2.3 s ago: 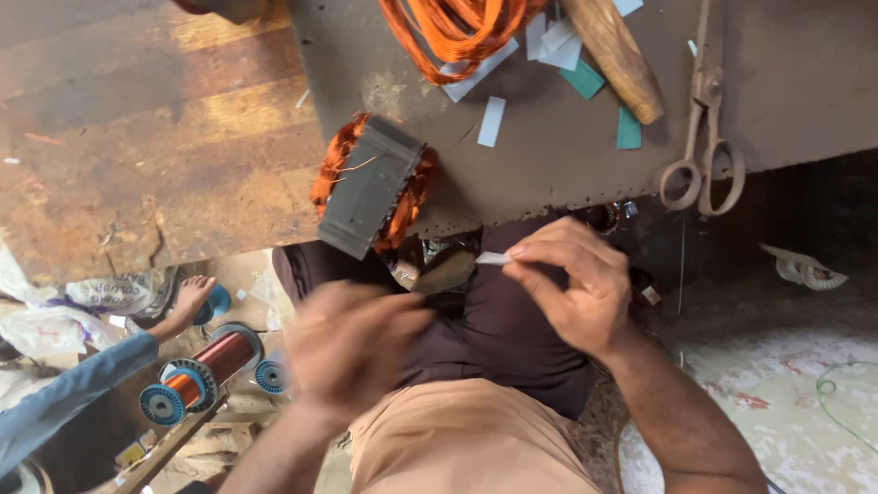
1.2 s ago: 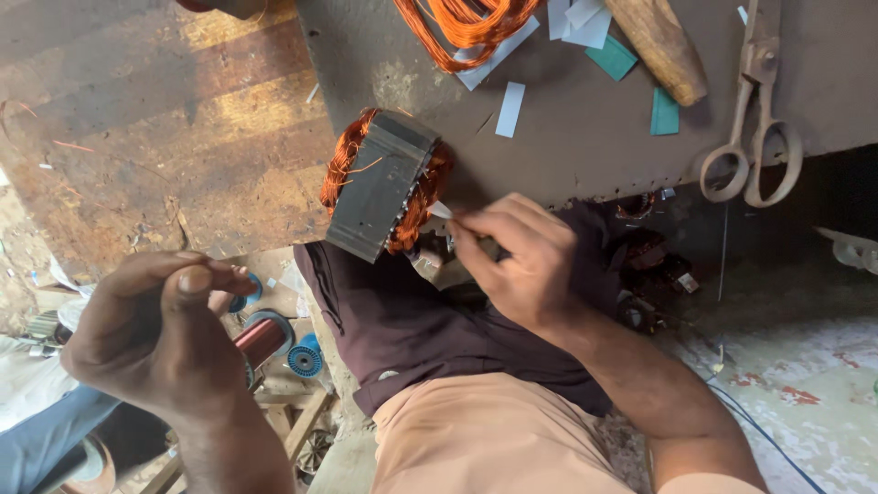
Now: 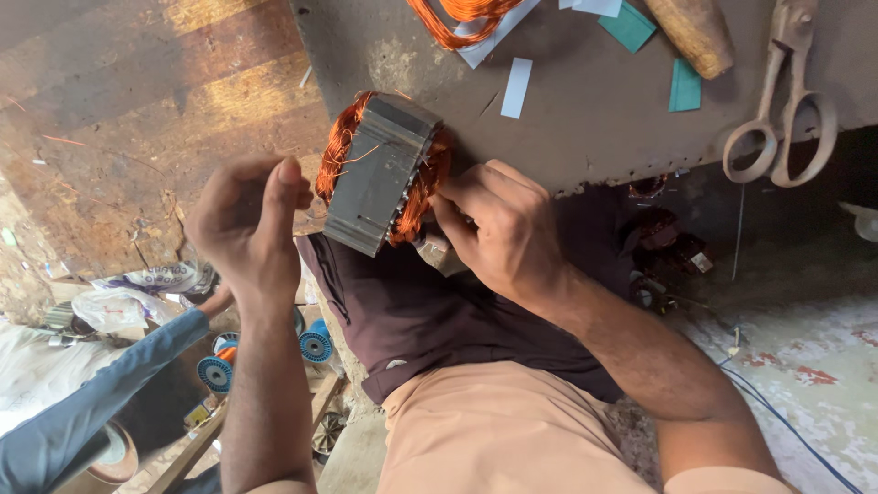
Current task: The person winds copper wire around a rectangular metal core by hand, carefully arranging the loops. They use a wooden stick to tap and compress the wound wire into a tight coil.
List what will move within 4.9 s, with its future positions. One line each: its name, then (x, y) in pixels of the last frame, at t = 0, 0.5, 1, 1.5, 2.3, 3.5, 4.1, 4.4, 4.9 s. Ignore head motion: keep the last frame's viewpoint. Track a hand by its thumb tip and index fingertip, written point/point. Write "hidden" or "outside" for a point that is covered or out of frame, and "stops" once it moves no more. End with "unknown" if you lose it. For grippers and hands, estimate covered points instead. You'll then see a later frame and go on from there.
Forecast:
metal stator core with copper windings: (380, 173) (382, 179) (388, 182) (392, 181) (390, 176) (397, 178) (388, 176) stops
left hand: (288, 164)/(287, 163) (365, 160)/(371, 125) (369, 157)/(376, 116) (395, 145)/(395, 108) (387, 144)/(395, 83) (385, 151)/(390, 107) stops
right hand: (440, 200)/(446, 192) (433, 200)/(445, 197) (440, 212)/(451, 206) (440, 213)/(430, 204) (440, 224)/(451, 207) (437, 199)/(454, 204) (438, 201)/(443, 194) (455, 199)/(427, 192) (440, 193)/(428, 195)

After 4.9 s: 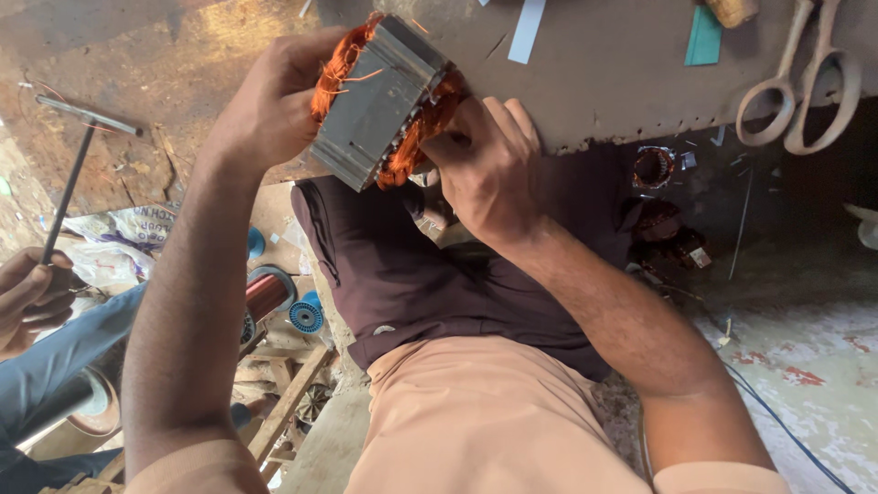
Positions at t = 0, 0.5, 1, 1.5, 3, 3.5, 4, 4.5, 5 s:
metal stator core with copper windings: (383, 103) (374, 95) (372, 102) (367, 105) (371, 98) (384, 95) (405, 102) (383, 101) (357, 133)
left hand: (376, 89)/(389, 46) (363, 78)/(374, 46) (361, 87)/(372, 52) (354, 96)/(366, 52) (362, 76)/(368, 67) (362, 65)/(374, 41) (464, 81)/(405, 17) (415, 118)/(384, 50) (401, 156)/(393, 10)
right hand: (435, 142)/(422, 142) (437, 154)/(415, 139) (445, 166)/(421, 135) (448, 172)/(412, 130) (446, 167)/(425, 125) (464, 155)/(453, 142) (412, 184)/(409, 165) (440, 191)/(396, 164) (478, 104)/(484, 51)

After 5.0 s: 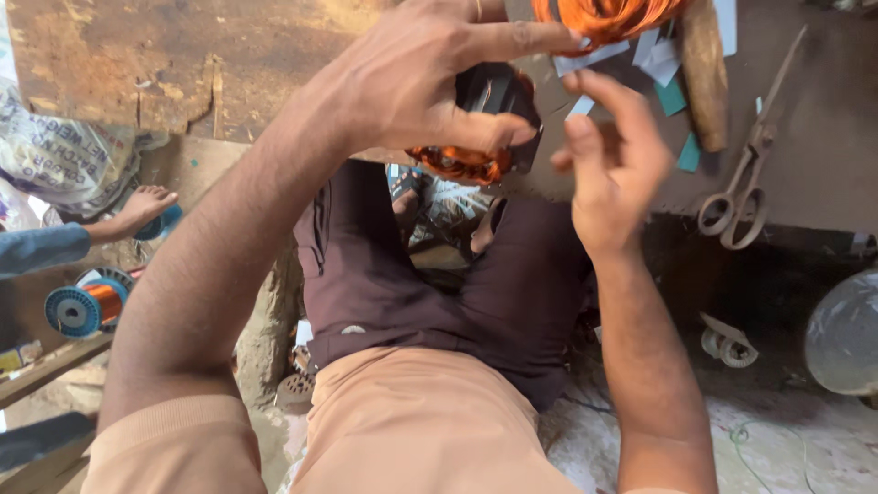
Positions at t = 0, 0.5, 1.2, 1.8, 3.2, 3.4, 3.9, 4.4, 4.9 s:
metal stator core with copper windings: (477, 121) (449, 100) (478, 99) (486, 93) (467, 81) (457, 85) (476, 138) (488, 144) (509, 126)
left hand: (519, 150)/(547, 42) (470, 143)/(462, 46) (535, 135)/(524, 43) (543, 130)/(535, 43) (498, 105)/(473, 21) (495, 122)/outside (442, 156)/(418, 62) (466, 195)/(444, 140) (463, 132)/(472, 16)
right hand: (568, 133)/(580, 98) (474, 205)/(473, 195) (473, 179)/(456, 161) (447, 169)/(445, 153) (465, 175)/(463, 150) (481, 183)/(476, 164) (468, 205)/(490, 165) (483, 200)/(495, 182) (636, 140)/(619, 57)

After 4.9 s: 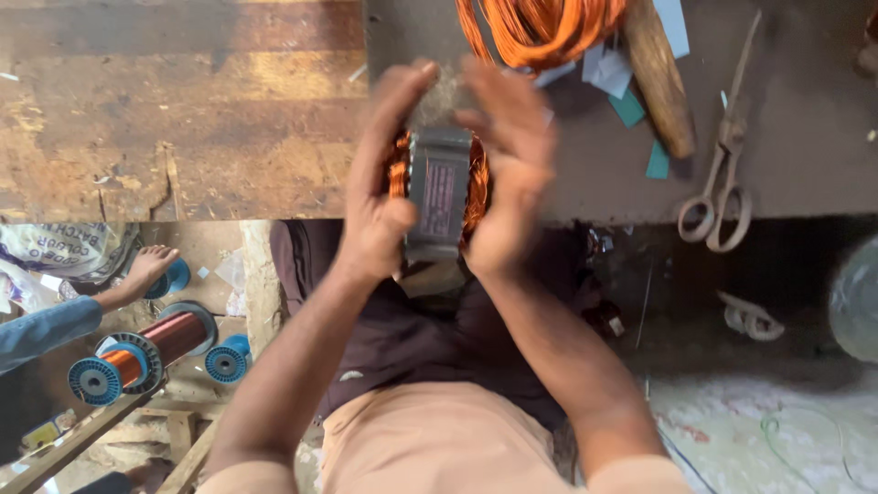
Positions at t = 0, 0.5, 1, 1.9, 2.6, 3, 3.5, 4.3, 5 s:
metal stator core with copper windings: (438, 189) (424, 183) (390, 137) (424, 139) (411, 131) (406, 134) (390, 185) (401, 137) (403, 142)
wooden stick: (658, 75) (643, 78) (776, 159) (432, 313) (675, 375) (630, 377) (552, 261) (733, 489) (491, 263)
left hand: (382, 212)/(390, 83) (473, 249)/(355, 171) (402, 71)/(364, 21) (463, 108)/(438, 25) (457, 80)/(429, 11) (445, 87)/(432, 25) (355, 132)/(386, 81) (428, 30)/(407, 29) (435, 26)/(413, 23)
right hand: (562, 191)/(540, 106) (640, 145)/(674, 123) (736, 250)/(792, 224) (454, 302)/(450, 275) (547, 407)/(536, 367) (508, 363)/(515, 335) (522, 322)/(530, 297) (487, 350)/(495, 327) (496, 331)/(511, 309)

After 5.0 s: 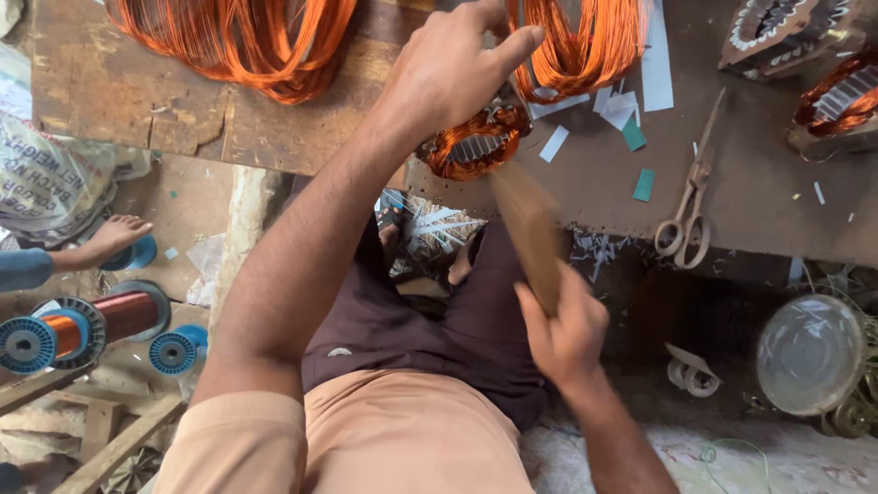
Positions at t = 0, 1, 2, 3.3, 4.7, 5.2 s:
metal stator core with copper windings: (473, 126) (480, 126) (474, 131) (470, 131) (479, 73) (467, 118)
wooden stick: (532, 240) (612, 295) (611, 313) (533, 249) (545, 244) (689, 446)
left hand: (534, 34)/(502, 34) (547, 28)/(511, 37) (470, 78)/(482, 60) (535, 41)/(500, 35) (518, 38)/(481, 6) (524, 93)/(498, 75)
right hand: (526, 304)/(539, 288) (521, 295)/(537, 278) (540, 338)/(543, 301) (527, 301)/(533, 282) (522, 307)/(524, 285) (583, 351)/(600, 325)

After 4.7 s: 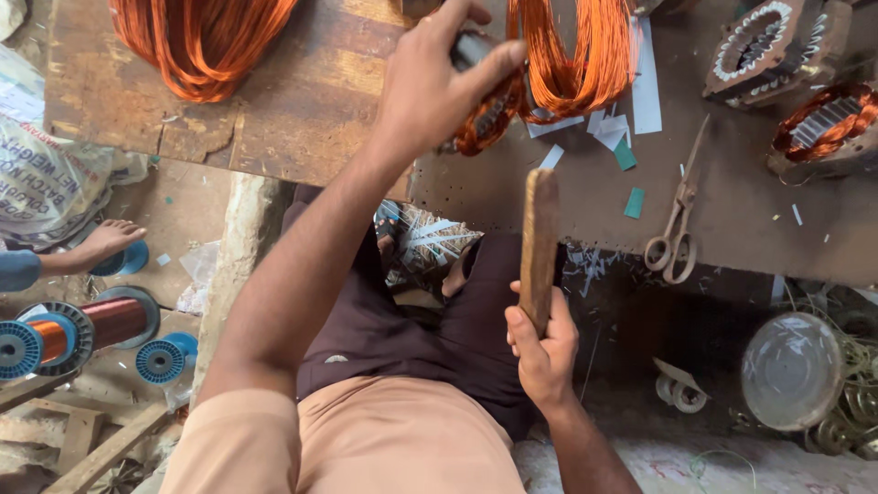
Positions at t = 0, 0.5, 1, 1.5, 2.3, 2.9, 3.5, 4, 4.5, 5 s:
metal stator core with copper windings: (477, 91) (465, 132) (466, 139) (465, 135) (473, 139) (475, 144) (468, 140) (470, 131) (474, 132) (475, 166)
wooden stick: (538, 254) (673, 446) (493, 267) (593, 275) (720, 349) (520, 256) (558, 256) (711, 342) (512, 231) (571, 266)
left hand: (514, 60)/(480, 29) (519, 110)/(495, 93) (514, 97)/(499, 90) (469, 138)/(463, 42) (520, 61)/(491, 69) (531, 63)/(498, 67) (511, 86)/(499, 79) (513, 34)/(500, 41) (515, 35)/(500, 47) (455, 74)/(472, 100)
right hand: (515, 314)/(517, 294) (573, 356)/(589, 331) (510, 339)/(512, 328) (560, 331)/(559, 305) (581, 368)/(581, 334) (527, 314)/(535, 292) (552, 337)/(552, 311) (539, 349)/(550, 318) (524, 295)/(540, 280) (555, 327)/(545, 300)

